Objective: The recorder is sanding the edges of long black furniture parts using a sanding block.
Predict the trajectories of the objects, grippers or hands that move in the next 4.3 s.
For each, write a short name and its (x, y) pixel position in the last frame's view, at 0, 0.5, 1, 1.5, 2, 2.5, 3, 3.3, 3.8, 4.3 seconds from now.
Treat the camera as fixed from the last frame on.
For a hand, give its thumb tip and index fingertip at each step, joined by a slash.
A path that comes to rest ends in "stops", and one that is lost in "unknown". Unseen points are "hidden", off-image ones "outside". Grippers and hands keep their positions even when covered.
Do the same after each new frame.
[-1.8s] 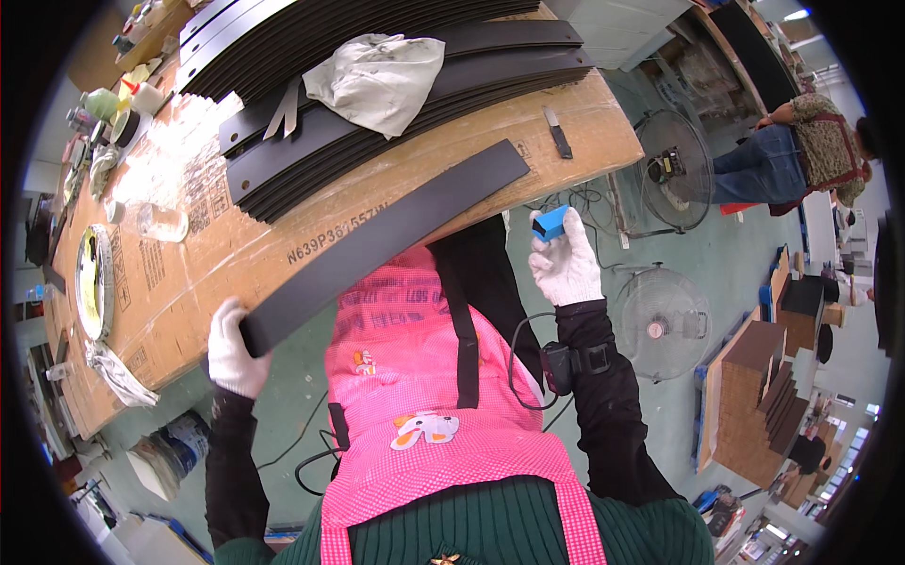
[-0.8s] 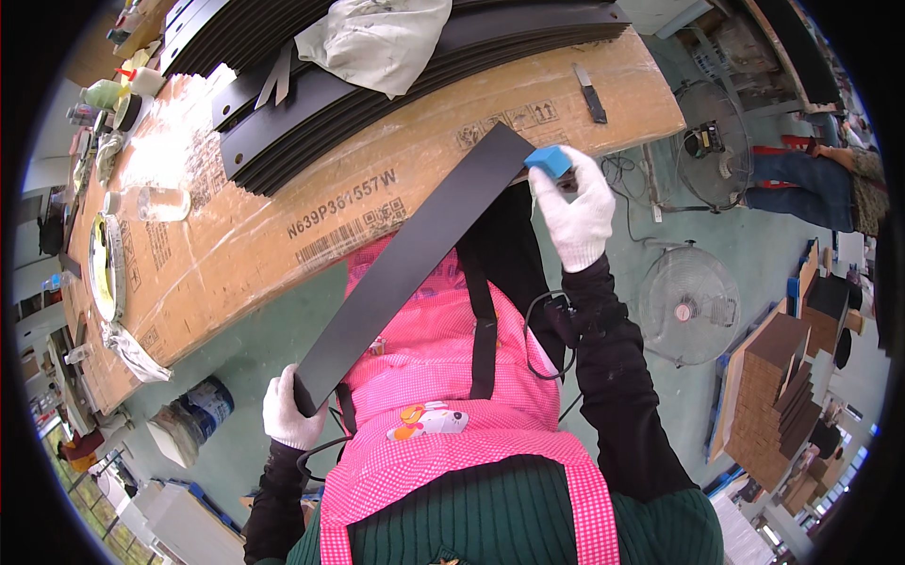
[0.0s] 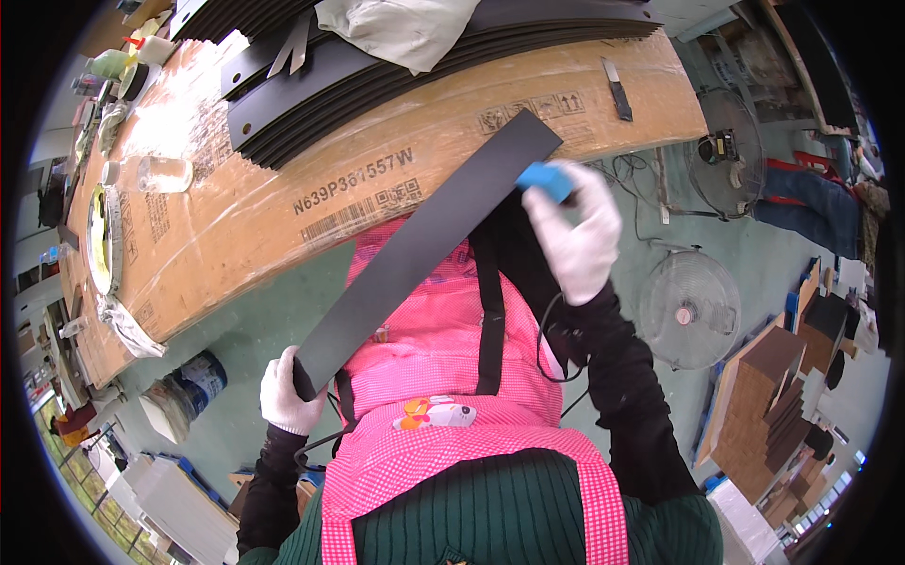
long black furniture panel: (421, 243) (425, 240) (426, 242) (392, 273) (397, 268) (413, 251) (411, 241) (382, 254) (347, 203) (581, 139)
blue sanding block: (544, 181) (525, 215) (571, 102) (476, 127) (415, 199) (621, 82) (620, 87) (572, 75) (570, 67) (570, 67)
white wiping cloth: (399, 24) (399, 24) (399, 24) (399, 24) (399, 24) (399, 24) (399, 24) (399, 24) outside (779, 260)
left hand: (319, 385)/(295, 347) (320, 379)/(292, 340) (315, 372)/(284, 334) (311, 367)/(282, 329) (304, 364)/(276, 330) (315, 363)/(287, 327) (311, 356)/(286, 318) (289, 374)/(267, 340) (283, 370)/(258, 335) (434, 260)/(418, 191)
right hand: (532, 195)/(549, 168) (517, 229)/(532, 201) (563, 112)/(581, 89) (468, 146)/(474, 119) (419, 216)/(416, 187) (618, 81)/(623, 78) (613, 85)/(637, 69) (560, 78)/(583, 66) (376, 24)/(366, 3) (785, 244)/(788, 238)

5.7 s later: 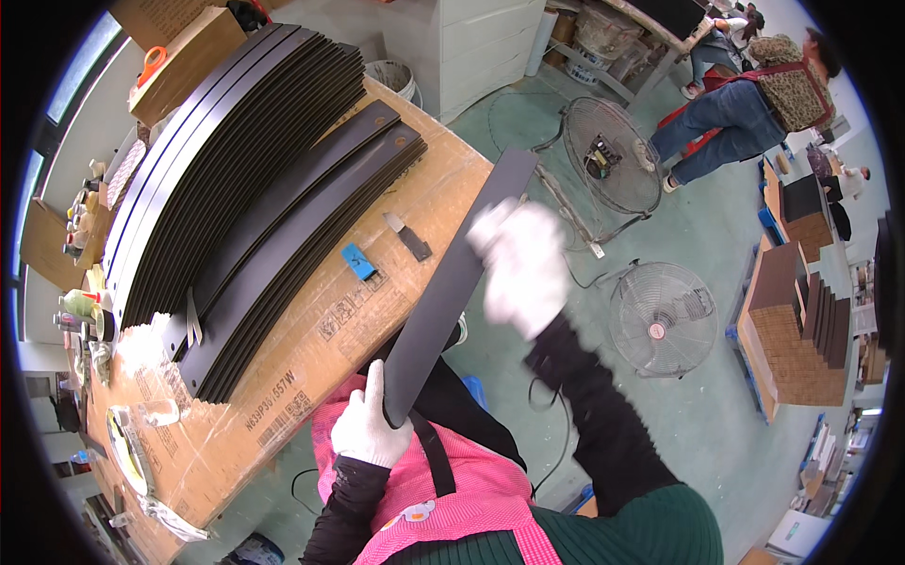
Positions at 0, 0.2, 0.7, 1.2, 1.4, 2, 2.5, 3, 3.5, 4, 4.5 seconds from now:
white wiping cloth: (503, 251) (477, 249) (555, 228) (479, 240) (517, 185) (502, 264) (549, 195) (487, 258) (527, 197) (515, 213) (498, 241)
left hand: (406, 418)/(378, 360) (405, 422)/(379, 363) (404, 421)/(379, 366) (423, 420)/(379, 367) (427, 421)/(383, 372) (424, 416)/(383, 364) (421, 417)/(383, 364) (422, 404)/(385, 352) (421, 413)/(386, 359) stops
right hand: (506, 249)/(507, 228) (478, 238)/(490, 220) (578, 180)/(588, 182) (463, 227)/(466, 221) (494, 154)/(504, 149) (495, 238)/(497, 228) (540, 144)/(549, 139) (473, 263)/(480, 254) (512, 199)/(527, 179) (496, 221)/(505, 211) (485, 246)/(495, 233)

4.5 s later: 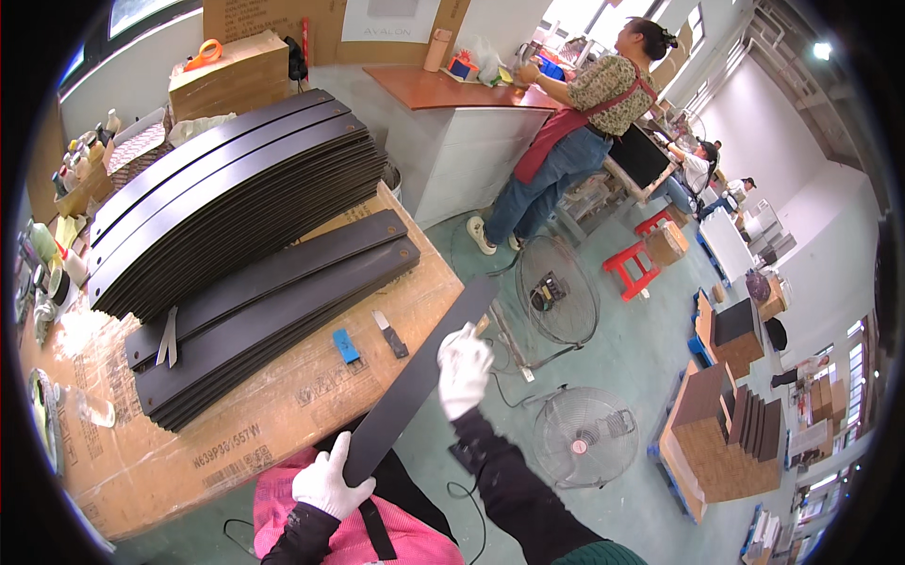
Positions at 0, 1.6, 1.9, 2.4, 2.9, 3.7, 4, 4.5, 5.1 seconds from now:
long black furniture panel: (417, 379) (418, 389) (416, 384) (407, 390) (380, 415) (370, 452) (378, 437) (378, 430) (380, 429)
white wiping cloth: (457, 350) (489, 310) (486, 312) (450, 343) (486, 317) (395, 414) (316, 498) (483, 320) (479, 445)
left hand: (372, 487)/(340, 435) (372, 484)/(346, 437) (370, 478)/(345, 431) (364, 479)/(343, 426) (306, 519)/(279, 478) (328, 525)/(304, 493) (319, 547)/(287, 509) (302, 538)/(276, 490) (293, 535)/(323, 518)
right hand: (446, 352)/(457, 343) (477, 272)/(480, 269) (489, 265)/(493, 263) (443, 326)/(456, 321) (484, 280)/(489, 274) (367, 407)/(375, 402) (316, 513)/(310, 494) (479, 295)/(486, 292) (489, 416)/(499, 409)

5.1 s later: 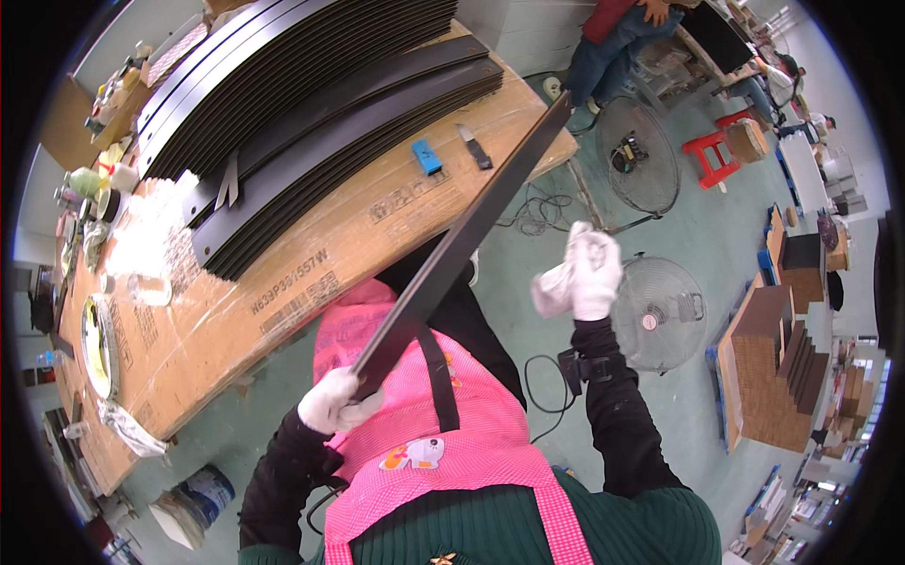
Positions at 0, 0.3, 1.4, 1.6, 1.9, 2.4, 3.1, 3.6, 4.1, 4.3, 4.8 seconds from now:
long black furniture panel: (457, 247) (460, 240) (458, 240) (458, 257) (461, 265) (490, 231) (368, 348) (331, 369) (310, 378) (325, 361) (340, 363)
blue sanding block: (426, 157) (426, 157) (426, 157) (426, 157) (426, 157) (426, 157) (426, 157) (428, 154) (429, 151) (430, 150) (275, 207)
white wiping cloth: (560, 278) (421, 337) (541, 261) (511, 298) (486, 273) (497, 252) (478, 345) (361, 231) (267, 267) stops
left hand: (350, 377)/(387, 358) (349, 324)/(396, 342) (325, 358)/(368, 360) (348, 346)/(395, 360) (365, 326)/(421, 358) (316, 319)/(393, 338) (271, 325)/(291, 305) (276, 339)/(303, 326) (243, 360)/(276, 347) (265, 335)/(303, 323) (295, 327)/(331, 319)
right hand: (573, 245)/(583, 239) (420, 360)/(413, 331) (552, 232)/(549, 236) (541, 244)/(503, 243) (497, 205)/(475, 206) (502, 179)/(492, 173) (478, 373)/(463, 356) (332, 210)/(328, 176) (378, 143)/(395, 121) (428, 148)/(457, 128) (310, 178)/(302, 181)

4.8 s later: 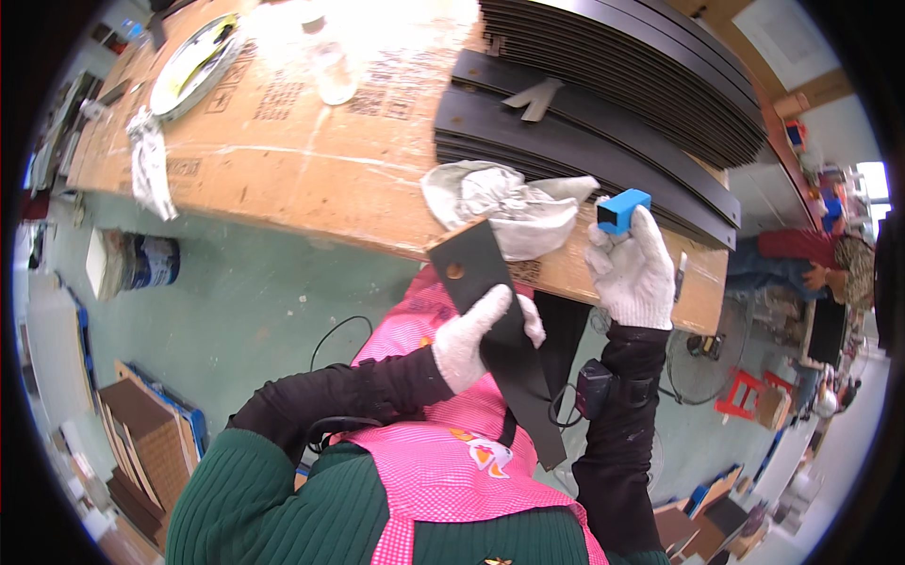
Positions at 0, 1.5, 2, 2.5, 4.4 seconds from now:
long black furniture panel: (509, 353) (492, 346) (487, 333) (500, 257) hidden
blue sanding block: (622, 210) (648, 226) (637, 240) stops
left hand: (497, 286)/(533, 312) (472, 274)/(512, 300) (449, 243)/(492, 269) (454, 168)/(518, 193) (325, 413)/(318, 420)
right hand: (643, 214)/(624, 198) (639, 228)/(654, 198) (626, 249)/(646, 224) (567, 364)/(596, 298) (536, 425)/(531, 437)

